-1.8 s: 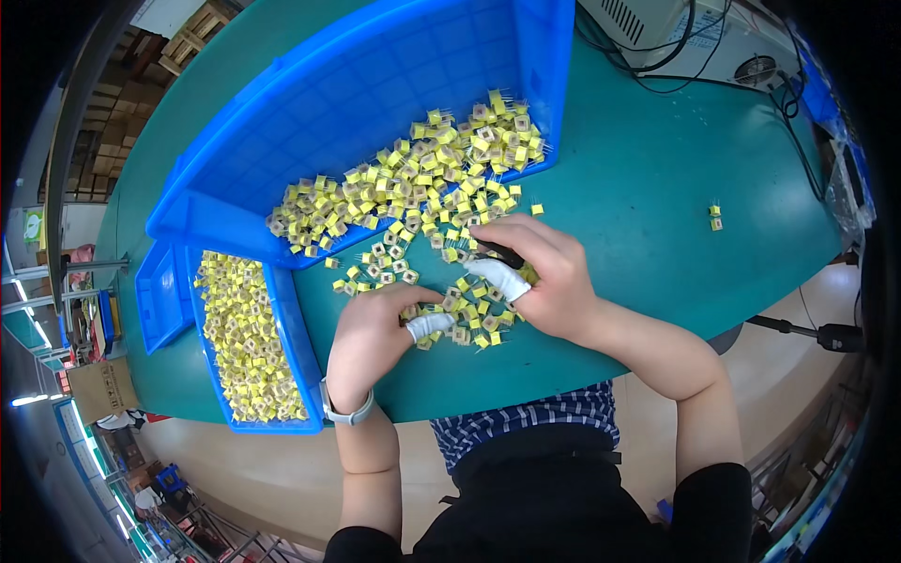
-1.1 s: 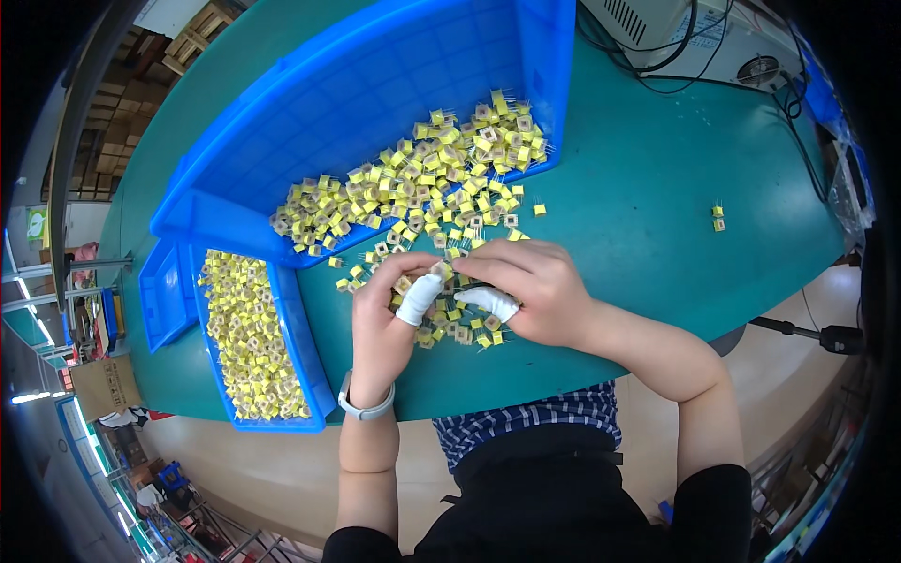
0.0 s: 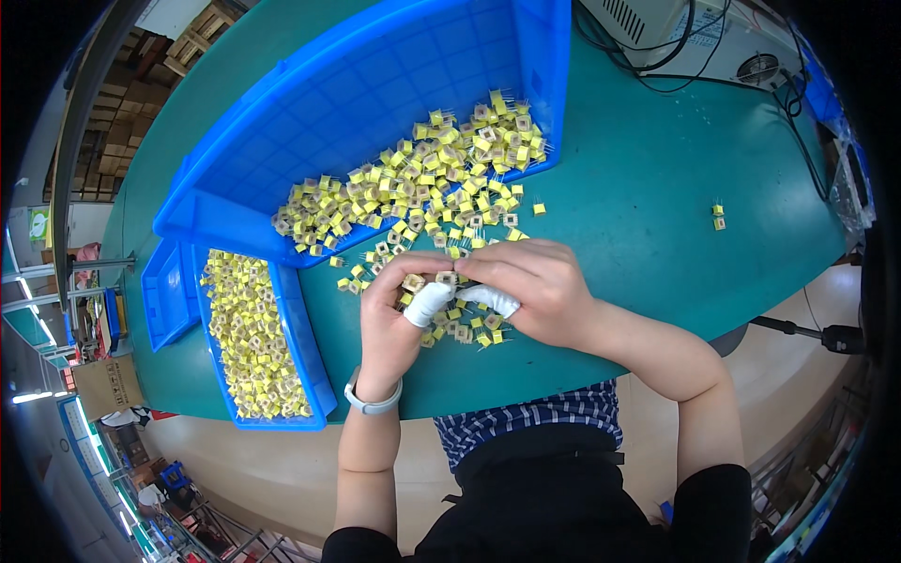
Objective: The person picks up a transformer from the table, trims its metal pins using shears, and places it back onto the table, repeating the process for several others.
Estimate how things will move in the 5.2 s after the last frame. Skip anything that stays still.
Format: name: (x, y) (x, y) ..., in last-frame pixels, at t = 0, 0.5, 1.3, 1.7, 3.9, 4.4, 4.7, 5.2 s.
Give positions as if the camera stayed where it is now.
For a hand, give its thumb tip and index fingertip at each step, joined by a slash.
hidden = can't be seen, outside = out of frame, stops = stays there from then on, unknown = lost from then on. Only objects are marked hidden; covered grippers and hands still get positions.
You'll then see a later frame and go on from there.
small shears with yellow-wrapped handle: (484, 283) (482, 286) (481, 295) hidden hidden hidden hidden (656, 369)
left hand: (455, 287)/(443, 263) (411, 262)/(429, 268) (422, 266)/(433, 283) (422, 269)/(434, 288) (348, 295)/(343, 277) (354, 293)/(343, 277) (351, 310)/(344, 281) (339, 312)/(333, 298)

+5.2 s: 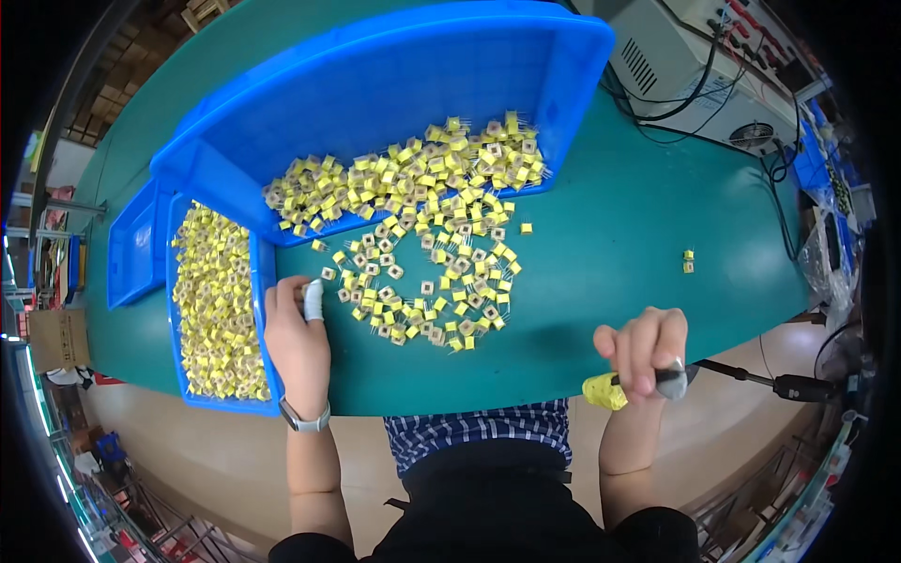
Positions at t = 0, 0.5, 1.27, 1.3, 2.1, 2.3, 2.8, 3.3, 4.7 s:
small shears with yellow-wrapped handle: (629, 384) (520, 267) (477, 287) (477, 285) (472, 284) (471, 285) (468, 292) (468, 293) (483, 288)
small yellow transformer: hidden (439, 251) (421, 270) (421, 269) (439, 273) (428, 268) (431, 281) (429, 283) hidden
left hand: (312, 298)/(308, 283) (449, 274)/(440, 235) (441, 300)/(423, 258) (439, 298)/(423, 256) (439, 290)/(433, 264) (425, 272)/(430, 256) (411, 270)/(436, 271) (410, 275)/(435, 275) (319, 248)/(321, 236)
right hand: (669, 367)/(664, 372) (519, 254)/(502, 228) (463, 296)/(467, 268) (464, 295)/(467, 267) (468, 296)/(461, 260) (469, 296)/(462, 261) (462, 305)/(460, 272) (463, 308)/(461, 276) (467, 298)/(463, 266)

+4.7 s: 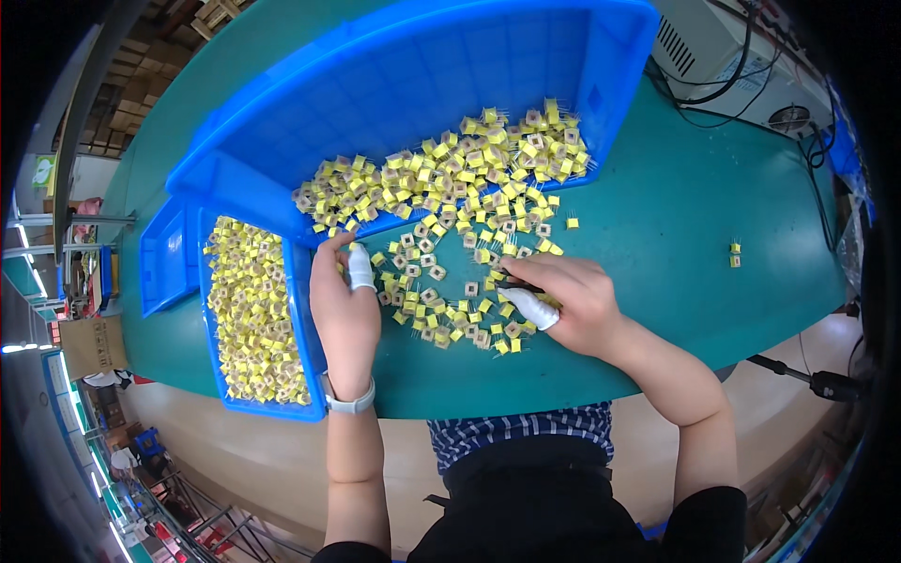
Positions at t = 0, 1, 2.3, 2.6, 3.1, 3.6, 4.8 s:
small shears with yellow-wrapped handle: (527, 289) (518, 297) (524, 272) (527, 270) (526, 270) (526, 268) (513, 287)
small yellow transformer: hidden hidden (492, 256) (489, 252) (488, 251) (490, 251) (479, 280)
left hand: (354, 251)/(355, 238) (346, 262)/(362, 243) (491, 270)/(487, 242) (483, 267)/(482, 241) (479, 263)/(481, 240) (475, 263)/(482, 241) (464, 246)/(482, 266)
right hand: (510, 299)/(506, 266) (502, 307)/(498, 271) (519, 286)/(515, 248) (529, 280)/(519, 244) (533, 282)/(518, 245) (532, 281)/(518, 245) (514, 299)/(504, 263)

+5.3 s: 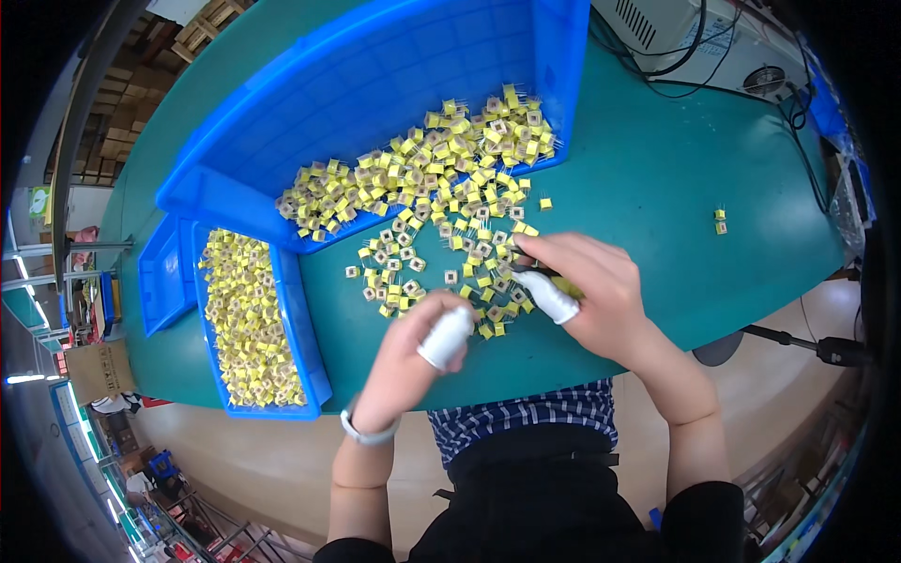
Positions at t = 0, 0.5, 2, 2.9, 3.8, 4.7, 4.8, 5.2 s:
small shears with yellow-wrapped handle: (542, 273) (529, 348) (496, 367) (492, 373) (481, 393) (499, 379) (504, 375) (512, 371)
small yellow transformer: hidden (463, 323) (464, 362) (449, 370) (454, 388) (438, 367) (427, 363) hidden
left hand: (461, 309)/(469, 322) (462, 348)/(458, 319) (471, 364)/(459, 346) (445, 357)/(457, 351) (439, 345)/(466, 352) (406, 339)/(449, 349) (390, 339)/(436, 349) (445, 338)/(443, 324)
right hand: (527, 281)/(520, 239) (531, 348)/(529, 319) (496, 374)/(482, 347) (492, 380)/(479, 356) (492, 397)/(466, 373) (494, 389)/(483, 359) (496, 384)/(488, 353) (498, 380)/(494, 346)

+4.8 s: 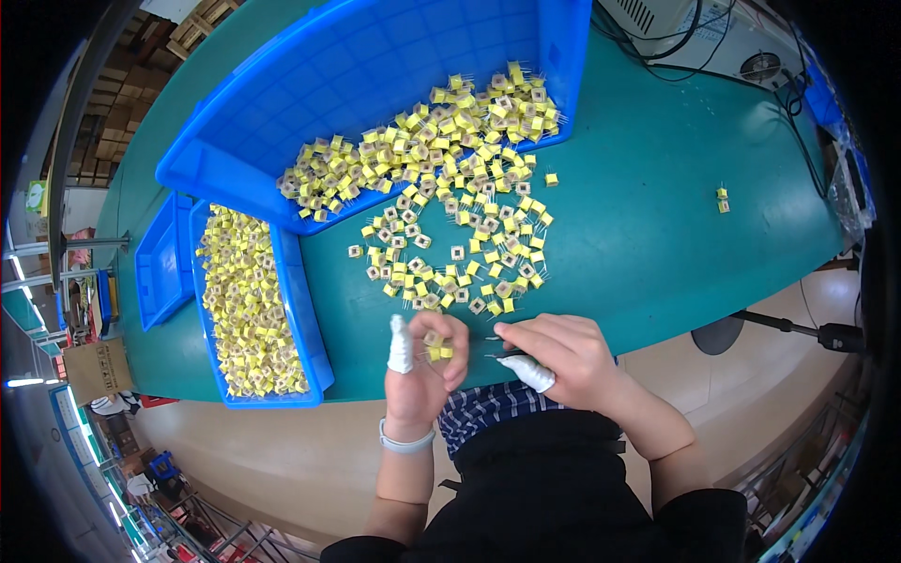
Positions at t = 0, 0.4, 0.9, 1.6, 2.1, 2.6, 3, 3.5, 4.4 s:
small shears with yellow-wrapped handle: (515, 352) (523, 347) (523, 348) (519, 338) (519, 333) (513, 337) (512, 343) (511, 347) (519, 342)
small yellow transformer: (462, 296) (462, 296) (461, 299) (485, 318) (474, 326) (475, 329) (468, 337) (477, 343) hidden
left hand: (396, 318)/(443, 327) (452, 318)/(449, 303) (451, 314)/(451, 303) (471, 323)/(470, 303) (477, 335)/(468, 309) (473, 334)/(474, 313) (454, 326)/(470, 322) (455, 326)/(478, 332) (400, 307)/(416, 315)
right hand: (506, 363)/(498, 328) (509, 358)/(505, 321) (508, 356)/(504, 319) (506, 351)/(500, 316) (512, 347)/(506, 311) (512, 349)/(502, 316) (512, 355)/(498, 325) (521, 354)/(501, 328) (533, 350)/(508, 323)

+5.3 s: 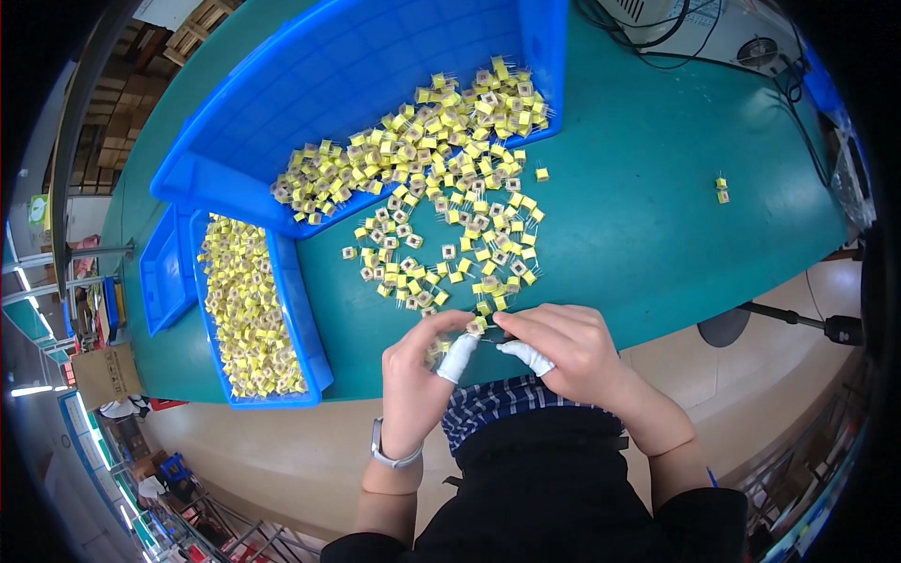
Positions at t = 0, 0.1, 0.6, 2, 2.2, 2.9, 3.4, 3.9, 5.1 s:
small yellow transformer: (476, 325) (478, 330) (470, 338) (470, 349) (462, 345) hidden hidden hidden hidden
left hand: (471, 341)/(465, 318) (475, 345)/(467, 322) (470, 337)/(466, 324) (455, 324)/(473, 341) (433, 319)/(464, 331) (453, 319)/(443, 294) (432, 338)/(428, 322) (423, 332)/(410, 317) unknown

